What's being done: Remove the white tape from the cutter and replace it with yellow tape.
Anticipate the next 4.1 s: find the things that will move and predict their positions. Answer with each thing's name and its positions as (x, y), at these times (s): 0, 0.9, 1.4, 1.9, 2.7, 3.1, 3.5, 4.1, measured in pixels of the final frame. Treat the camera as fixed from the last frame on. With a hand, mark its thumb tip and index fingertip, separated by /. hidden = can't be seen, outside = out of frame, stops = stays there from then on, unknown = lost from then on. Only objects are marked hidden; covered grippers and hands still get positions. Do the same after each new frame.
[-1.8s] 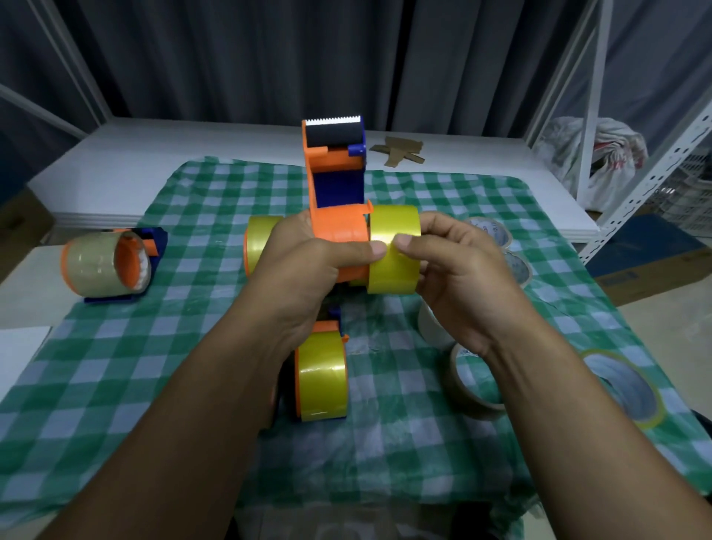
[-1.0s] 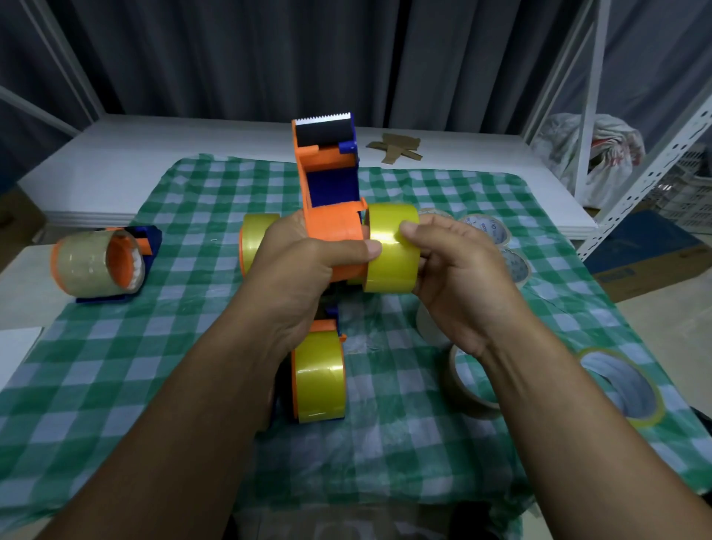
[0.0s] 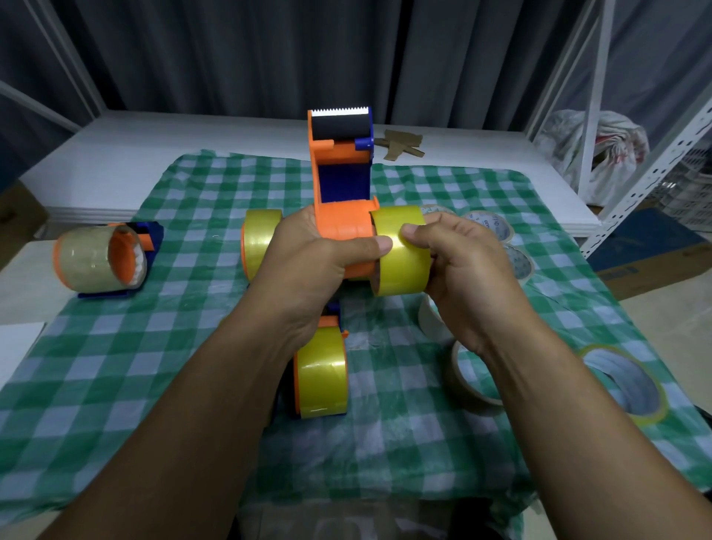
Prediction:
orange and blue tape dispenser: (344, 197) (351, 205) (361, 218) (363, 226) (356, 214) (366, 207) stops
yellow tape roll: (402, 249) (393, 274) (390, 295) (394, 298) (409, 244) (401, 249) (393, 251) (388, 252)
left hand: (386, 248)/(372, 222) (389, 252)/(375, 233) (397, 266)/(377, 248) (392, 268)/(382, 250) (365, 207)/(377, 216) (357, 170)/(380, 187) (352, 164)/(396, 193) (350, 162)/(414, 212)
right hand: (397, 232)/(407, 239) (400, 234)/(397, 239) (404, 242)/(410, 252) (423, 227)/(417, 244) (409, 271)/(414, 206) (402, 290)/(405, 203) (397, 294)/(401, 202) (396, 287)/(395, 204)

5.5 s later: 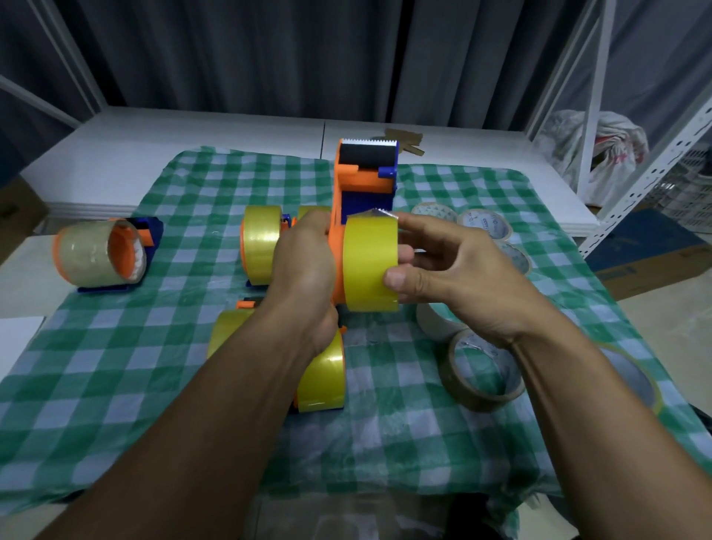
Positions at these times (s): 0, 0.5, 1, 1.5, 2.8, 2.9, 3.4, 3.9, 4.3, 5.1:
orange and blue tape dispenser: (365, 216) (370, 210) (381, 214) (402, 221) (408, 252) (411, 254) (416, 264) (412, 262) (414, 261) (393, 228)
yellow tape roll: (370, 263) (366, 260) (371, 266) (392, 279) (392, 302) (393, 305) (393, 310) (389, 311) (392, 311) (390, 284)
left hand: (336, 220)/(365, 229) (341, 222)/(365, 231) (347, 214)/(394, 236) (378, 221)/(410, 248) (385, 236)/(420, 284) (386, 238)/(423, 288) (390, 245)/(424, 289) (388, 247)/(418, 292) (398, 234)/(426, 280) (383, 221)/(414, 253)
right hand: (390, 278)/(379, 223) (381, 269)/(375, 229) (412, 216)/(413, 223) (406, 219)/(408, 224) (432, 217)/(436, 227) (446, 207)/(450, 222) (453, 212)/(456, 233) (439, 212)/(440, 237) (443, 207)/(440, 225) (412, 220)/(407, 241)

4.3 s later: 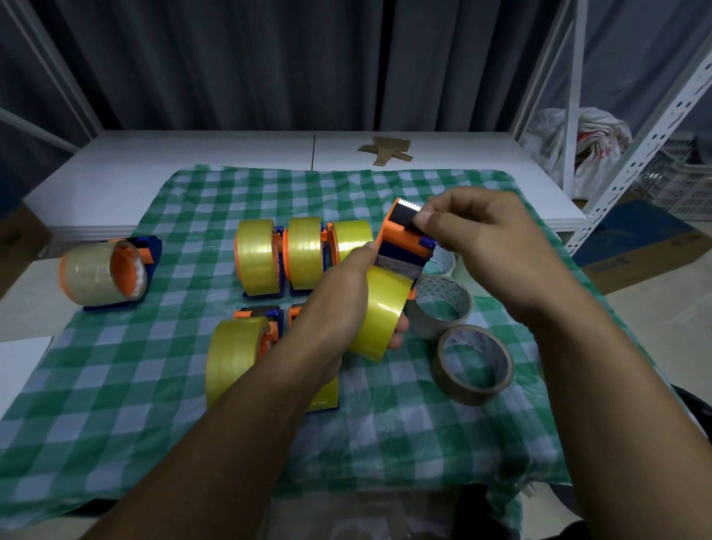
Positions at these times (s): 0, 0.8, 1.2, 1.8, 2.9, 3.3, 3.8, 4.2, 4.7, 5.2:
orange and blue tape dispenser: (396, 265) (374, 236) (377, 233) (378, 235) (408, 267) (415, 274) (412, 281) (415, 286) (430, 289) (429, 294)
yellow tape roll: (378, 313) (375, 288) (378, 290) (378, 293) (390, 315) (393, 323) (388, 327) (392, 334) (403, 334) (400, 339)
strip of clear tape: hidden hidden hidden hidden hidden hidden hidden hidden (473, 231) (481, 214)
left hand: (379, 241)/(409, 282) (364, 230)/(396, 258) (366, 231)/(395, 257) (369, 229)/(402, 270) (383, 254)/(412, 290) (391, 262)/(418, 308) (392, 260)/(417, 308) (394, 266)/(427, 311) (401, 269)/(430, 318) (396, 278)/(425, 330)
right hand: (416, 214)/(416, 231) (389, 227)/(387, 247) (385, 245)/(391, 259) (384, 267)/(389, 262) (444, 221)/(447, 237) (441, 209)/(450, 228) (435, 214)/(451, 232) (439, 219)/(455, 235) (469, 197)/(484, 219) (509, 174)/(510, 195)

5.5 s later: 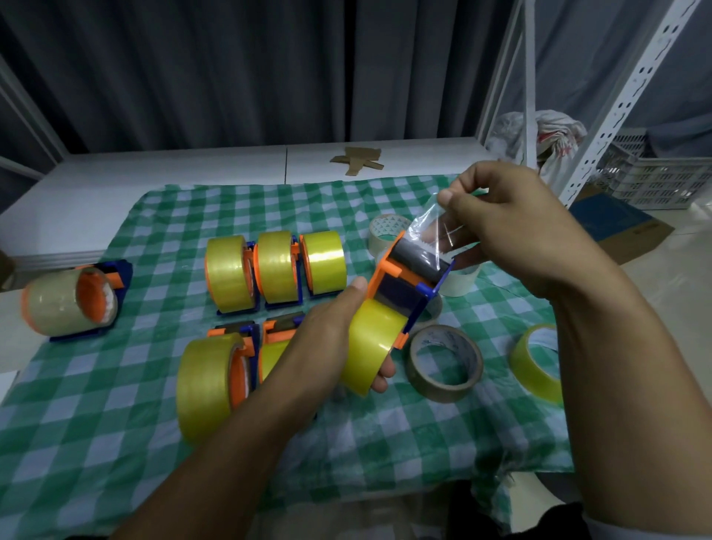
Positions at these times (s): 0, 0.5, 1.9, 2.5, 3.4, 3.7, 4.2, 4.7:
orange and blue tape dispenser: (394, 301) (395, 296) (394, 316) (388, 311) (374, 305) (374, 293) (351, 272) (357, 277)
yellow tape roll: (370, 346) (373, 341) (377, 355) (374, 348) (365, 343) (373, 333) (369, 319) (381, 322)
strip of clear tape: (429, 222) (429, 221) (408, 248) (401, 252) (387, 250) (405, 243) (399, 263) (400, 287)
left hand: (367, 276)/(401, 332) (370, 263)/(408, 294) (394, 268)/(403, 289) (387, 260)/(392, 283) (361, 245)/(383, 267) (352, 230)/(382, 245) (307, 214)/(351, 229) (298, 220)/(351, 243)
right hand: (444, 193)/(451, 210) (440, 194)/(448, 203) (418, 222)/(424, 237) (397, 227)/(400, 236) (381, 234)/(392, 253) (403, 211)/(403, 228) (391, 241)/(403, 252) (386, 266)/(392, 276)

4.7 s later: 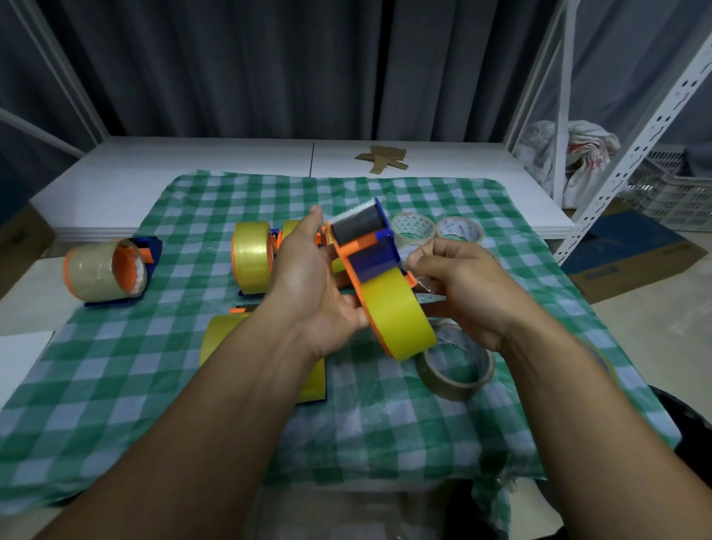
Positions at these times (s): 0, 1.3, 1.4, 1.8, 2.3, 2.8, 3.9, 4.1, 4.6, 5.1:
orange and blue tape dispenser: (377, 267) (369, 308) (368, 310) (369, 331) (368, 338) stops
yellow tape roll: (397, 313) (375, 341) (374, 343) (377, 351) (374, 353) (370, 357) stops
strip of clear tape: (418, 281) (407, 316) (405, 319) (398, 319) (398, 322) (395, 321) (370, 275) (366, 276) (366, 288) (360, 288)
left hand: (326, 207)/(374, 233) (378, 308)/(405, 304) (374, 308)/(398, 306) (389, 322)/(395, 315) (396, 334)/(398, 324) (381, 333)/(356, 325) (349, 277)/(352, 278) (352, 279)/(354, 282) (350, 287)/(350, 287) (343, 283)/(346, 285)
right hand: (406, 259)/(412, 269) (394, 311)/(380, 317) (390, 314)/(377, 321) (387, 319)/(373, 325) (393, 321)/(379, 325) (394, 323)/(378, 330) (399, 246)/(388, 270) (379, 266)/(376, 271) (380, 280)/(379, 280) (374, 279)/(374, 278)

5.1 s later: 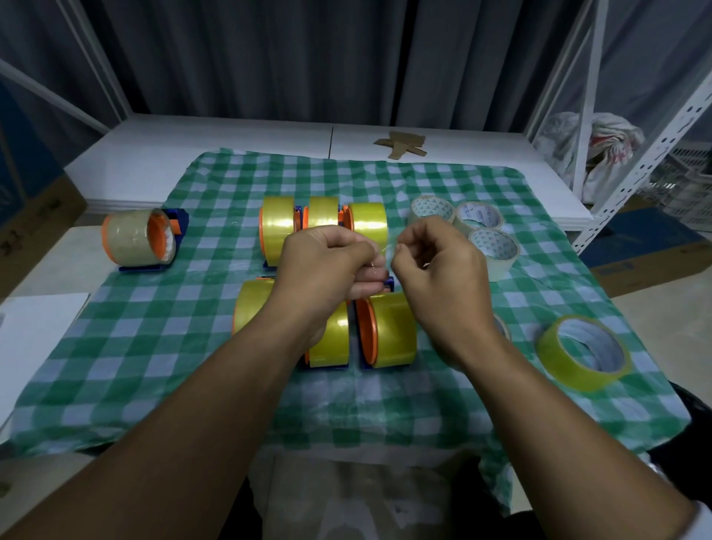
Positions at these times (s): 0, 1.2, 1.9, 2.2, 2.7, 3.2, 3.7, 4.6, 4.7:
strip of clear tape: (387, 257) (382, 270) (387, 254) (387, 249) (382, 246) (396, 240) (471, 247) hidden hidden
left hand: (372, 252)/(375, 253) (370, 263)/(379, 265) (378, 254)/(386, 252) (380, 259)/(395, 256) (378, 245)/(387, 256) (396, 234)/(401, 246) (478, 249)/(485, 267) (696, 328)/outside (704, 332)/outside
right hand: (401, 250)/(401, 249) (390, 272)/(381, 271) (394, 258)/(390, 253) (390, 249)/(400, 242) (385, 256)/(381, 246) (401, 242)/(397, 252) (469, 254)/(479, 264) outside outside

